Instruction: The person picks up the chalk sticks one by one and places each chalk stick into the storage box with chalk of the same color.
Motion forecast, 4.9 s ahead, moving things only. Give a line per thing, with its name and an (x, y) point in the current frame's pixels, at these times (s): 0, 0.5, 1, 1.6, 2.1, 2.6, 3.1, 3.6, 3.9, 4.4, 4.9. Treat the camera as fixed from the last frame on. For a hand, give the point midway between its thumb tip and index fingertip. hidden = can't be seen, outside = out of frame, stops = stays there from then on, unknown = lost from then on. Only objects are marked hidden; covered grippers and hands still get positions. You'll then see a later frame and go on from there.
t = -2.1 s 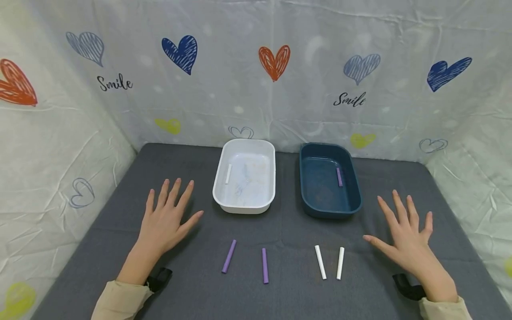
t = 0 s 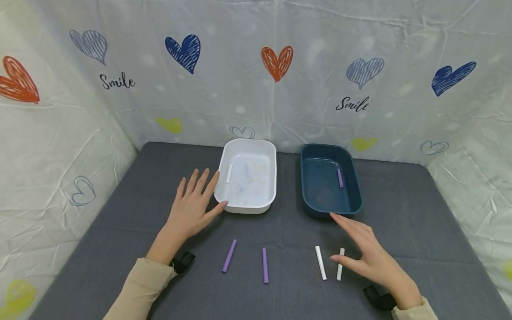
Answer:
white chalk stick: (321, 262) (321, 262) (321, 262) (321, 262) (321, 262) (320, 262) (314, 260) (301, 251) (295, 244) (286, 228) (274, 208)
right hand: (315, 234) (303, 253) (304, 257) (307, 259) (302, 257) (299, 258) (294, 256) (283, 246) (276, 240) (268, 225) (258, 205)

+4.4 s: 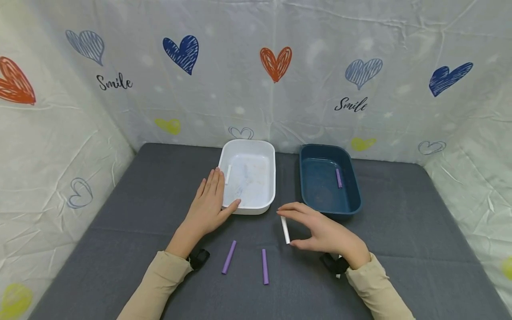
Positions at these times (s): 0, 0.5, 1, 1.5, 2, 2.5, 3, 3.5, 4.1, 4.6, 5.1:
white chalk stick: (286, 229) (273, 209) (263, 193) (255, 182) (246, 168) (247, 162) (246, 169) (246, 177) stops
right hand: (267, 226) (257, 206) (247, 191) (240, 179) (232, 165) (233, 158) (231, 166) (231, 175) (228, 174) (229, 165) (232, 156)

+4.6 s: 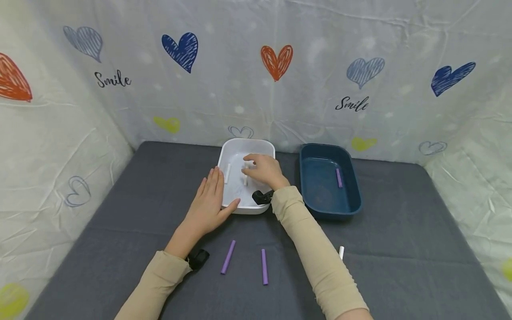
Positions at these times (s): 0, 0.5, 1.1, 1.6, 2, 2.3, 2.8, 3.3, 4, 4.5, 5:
right hand: (229, 164) (232, 155) (240, 149) (258, 160) (280, 180) (290, 190) (308, 204) (324, 211) (330, 233) (318, 256) (314, 258)

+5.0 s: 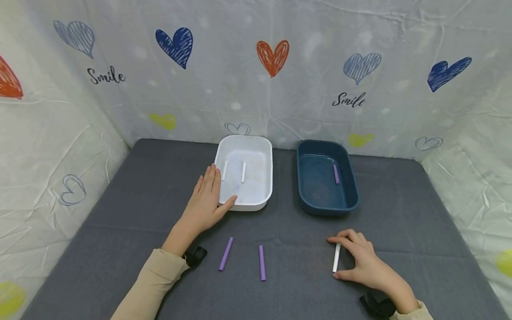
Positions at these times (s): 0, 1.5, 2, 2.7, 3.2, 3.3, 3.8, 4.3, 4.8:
white chalk stick: (336, 257) (324, 250) (321, 250) (315, 248) (307, 245) (305, 244) (297, 236) (285, 221) (270, 204)
right hand: (311, 253) (301, 249) (298, 249) (293, 247) (286, 244) (284, 243) (275, 236) (264, 221) (251, 206)

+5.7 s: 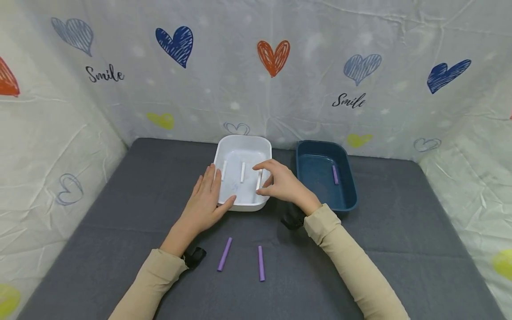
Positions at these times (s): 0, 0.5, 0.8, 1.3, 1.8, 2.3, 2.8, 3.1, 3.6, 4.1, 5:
white chalk stick: (259, 180) (257, 172) (258, 170) (260, 171) (259, 173) (260, 175) stops
right hand: (239, 179) (239, 172) (239, 170) (242, 171) (242, 172) (242, 174) (244, 173) (244, 174) (244, 174) (240, 172) (259, 163)

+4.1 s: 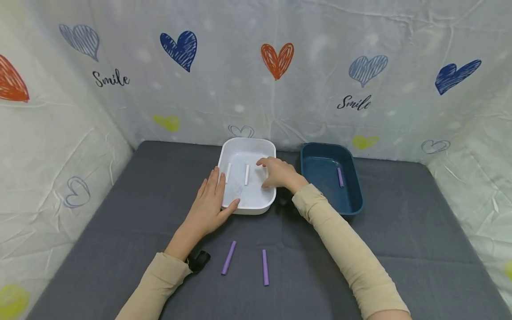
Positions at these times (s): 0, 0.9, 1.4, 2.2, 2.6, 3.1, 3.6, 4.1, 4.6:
right hand: (244, 175) (263, 165) (289, 170) (328, 192) (326, 199) stops

